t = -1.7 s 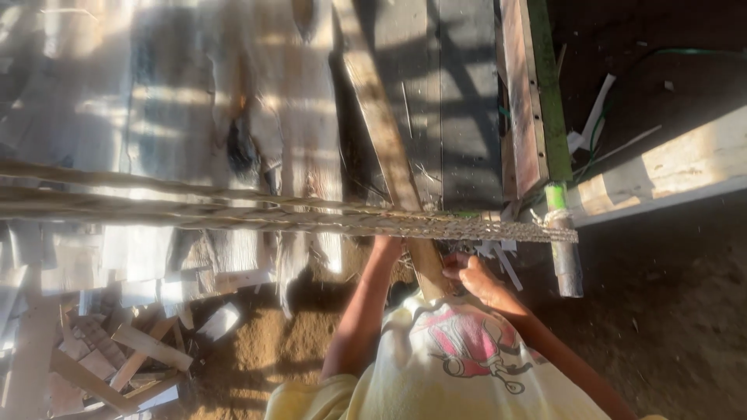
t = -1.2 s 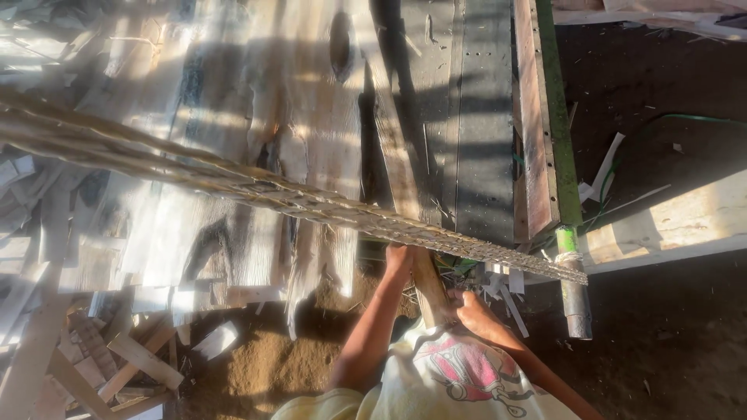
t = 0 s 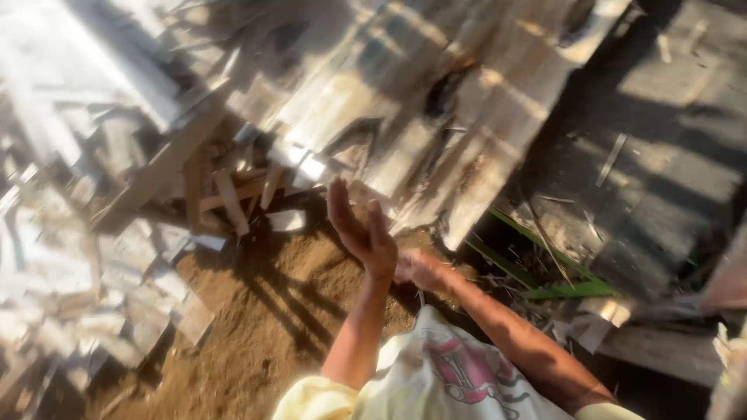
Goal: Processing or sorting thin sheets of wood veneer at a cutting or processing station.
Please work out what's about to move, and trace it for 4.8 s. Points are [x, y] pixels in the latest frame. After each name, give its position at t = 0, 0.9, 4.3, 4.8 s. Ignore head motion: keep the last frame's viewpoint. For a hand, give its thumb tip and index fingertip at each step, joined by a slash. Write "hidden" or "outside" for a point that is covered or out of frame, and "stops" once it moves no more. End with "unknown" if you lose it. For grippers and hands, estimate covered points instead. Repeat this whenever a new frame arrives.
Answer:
left hand: [362, 207]/[325, 192] [587, 231]/[588, 214] unknown
right hand: [390, 270]/[375, 256] [545, 339]/[548, 338] outside outside

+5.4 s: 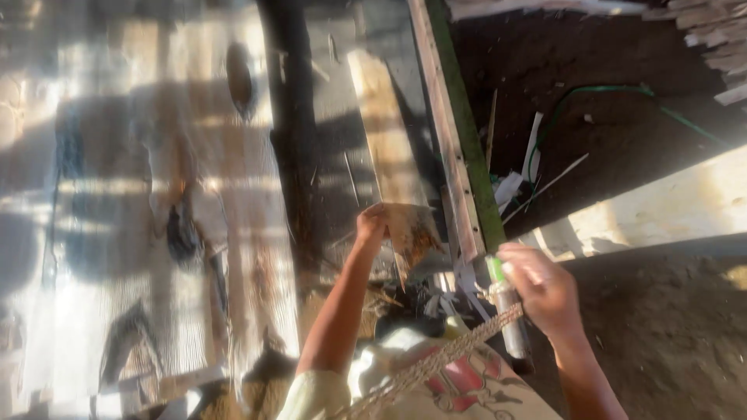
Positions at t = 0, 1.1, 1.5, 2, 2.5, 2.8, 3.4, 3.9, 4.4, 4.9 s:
pale veneer strip: [391, 157] [402, 160] [403, 162] [403, 163] [405, 162] [405, 163] [409, 188] [391, 205] [386, 211] [385, 214]
green cutter lever with blade: [459, 140] [451, 164] [446, 165] [440, 166] [424, 169] [423, 172] [449, 187] stops
left hand: [389, 219]/[392, 204] [398, 225]/[389, 206] [399, 227]/[390, 210] [400, 225]/[389, 199] [415, 228]/[413, 209] [410, 232]/[405, 210] [405, 248]/[401, 248] [398, 282]/[399, 260] [397, 258]/[380, 243] [376, 240]/[366, 214]
right hand: [504, 273]/[497, 261] [483, 325]/[490, 293] [490, 330]/[494, 292] [493, 332]/[495, 293] [490, 332]/[488, 296] [486, 332]/[488, 295] [490, 309]/[483, 291] [406, 298]/[407, 264] [410, 304]/[407, 271] [417, 301]/[424, 282]

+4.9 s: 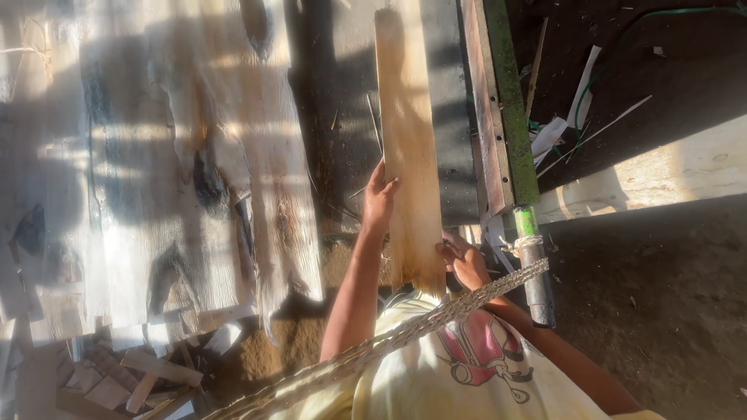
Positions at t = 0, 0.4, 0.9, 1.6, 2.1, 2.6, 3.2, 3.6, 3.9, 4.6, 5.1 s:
pale veneer strip: [410, 152] [407, 152] [413, 158] [422, 139] [443, 116] [438, 119] [446, 99] [451, 106] stops
green cutter lever with blade: [502, 107] [502, 107] [502, 107] [502, 107] [502, 107] [494, 95] [445, 99] [456, 106] [458, 109] [460, 112] [460, 105]
left hand: [398, 180]/[389, 151] [402, 195]/[389, 161] [402, 206]/[397, 192] [415, 199]/[410, 178] [453, 193]/[447, 170] [433, 198]/[415, 162] [442, 167]/[430, 137] [443, 165]/[430, 136] [444, 163]/[430, 134] [442, 164]/[427, 134] [446, 153]/[432, 135]
right hand: [438, 245]/[447, 226] [433, 251]/[440, 233] [446, 240]/[446, 223] [449, 236]/[451, 220] [456, 240]/[456, 226] [525, 266]/[523, 234] [499, 279]/[517, 236] [503, 279]/[519, 233] [501, 278]/[520, 233] [508, 282]/[528, 240] [504, 280]/[517, 243]

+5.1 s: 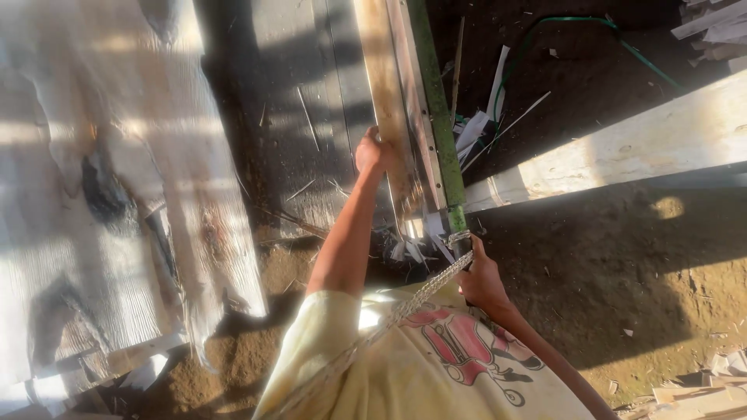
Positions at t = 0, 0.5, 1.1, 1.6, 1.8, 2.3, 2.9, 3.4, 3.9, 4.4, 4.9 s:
pale veneer strip: [388, 99] [257, 118] [290, 170] [271, 173] [279, 166] [281, 171] [314, 166] [306, 159] [281, 144] [286, 138] [259, 146]
green cutter lever with blade: [428, 105] [439, 109] [453, 103] [419, 115] [448, 113] [427, 118] [437, 110] [441, 114] [435, 109] [453, 104] [433, 115]
left hand: [388, 144]/[373, 125] [332, 146]/[324, 140] [359, 164]/[355, 163] [359, 166]/[353, 163] [360, 162]/[355, 161] [361, 166]/[356, 164] [260, 218]/[268, 224] [300, 180]/[307, 187] [278, 155]/[277, 153] [280, 146]/[275, 143] [254, 156]/[248, 153]
right hand: [458, 270]/[467, 233] [469, 274]/[474, 238] [492, 276]/[498, 229] [453, 267]/[456, 246] [481, 278]/[492, 247] [445, 269]/[461, 257] [465, 272]/[478, 251] [469, 269]/[481, 249] [465, 270]/[478, 251] [491, 269]/[506, 242] [461, 272]/[474, 256]

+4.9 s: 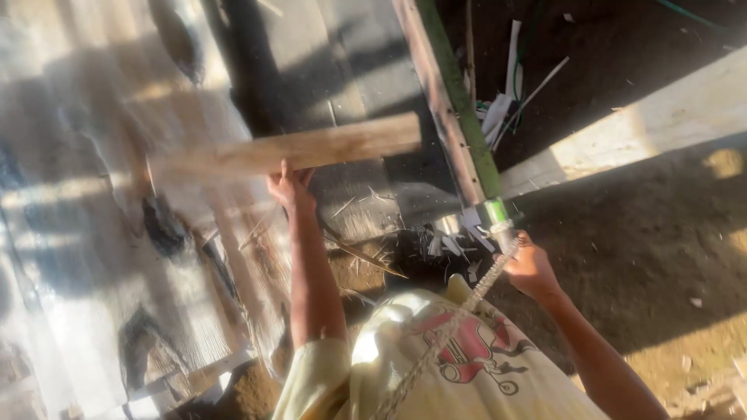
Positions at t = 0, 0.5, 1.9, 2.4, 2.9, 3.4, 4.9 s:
pale veneer strip: [286, 152] [365, 167] [402, 97] [404, 90] [403, 94] [407, 100] [322, 210]
green cutter lever with blade: [453, 103] [465, 88] [465, 91] [451, 94] [446, 101] [455, 108] [443, 80]
left hand: [282, 162]/[276, 160] [354, 161]/[353, 165] [414, 174]/[399, 144] [407, 164]/[401, 136] [407, 159]/[401, 132] [409, 161]/[401, 135] [390, 298]/[385, 281]
right hand: [496, 257]/[508, 240] [453, 269]/[445, 256] [504, 257]/[518, 211] [492, 260]/[504, 218] [494, 262]/[505, 219] [504, 260]/[513, 213] [436, 302]/[424, 287]

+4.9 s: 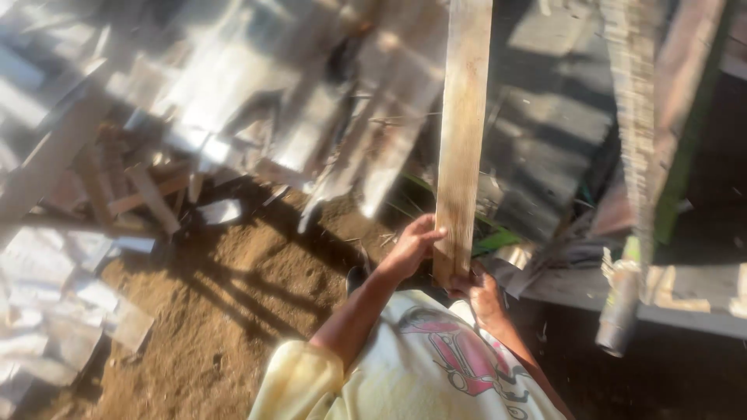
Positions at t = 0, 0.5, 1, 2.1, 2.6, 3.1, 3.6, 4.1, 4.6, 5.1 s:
pale veneer strip: [463, 134] [260, 226] hidden hidden hidden hidden hidden hidden hidden hidden
wide veneer sheet with oval knot hole: [391, 82] [391, 82] [391, 82] [387, 49] [397, 66] [391, 64] [388, 59] [392, 66] [390, 63] [396, 71]
thin wood sliver: [403, 118] [403, 118] [403, 118] [403, 118] [403, 118] [392, 104] hidden hidden hidden hidden
left hand: [444, 230]/[448, 220] [220, 214]/[231, 212] [158, 211]/[169, 205] [320, 162]/[319, 134] [338, 146]/[339, 146] [328, 150]/[331, 153] [324, 145]/[327, 146] [323, 151]/[325, 142] [322, 147]/[328, 133] [328, 151]/[339, 136]
right hand: [457, 277]/[456, 261] [365, 287]/[361, 273] [229, 248]/[225, 235] [357, 172]/[378, 173] [368, 171]/[391, 171] [414, 107]/[421, 110] [441, 149]/[450, 145] [395, 119]/[397, 122] [391, 115]/[400, 120] [409, 131]/[410, 132]

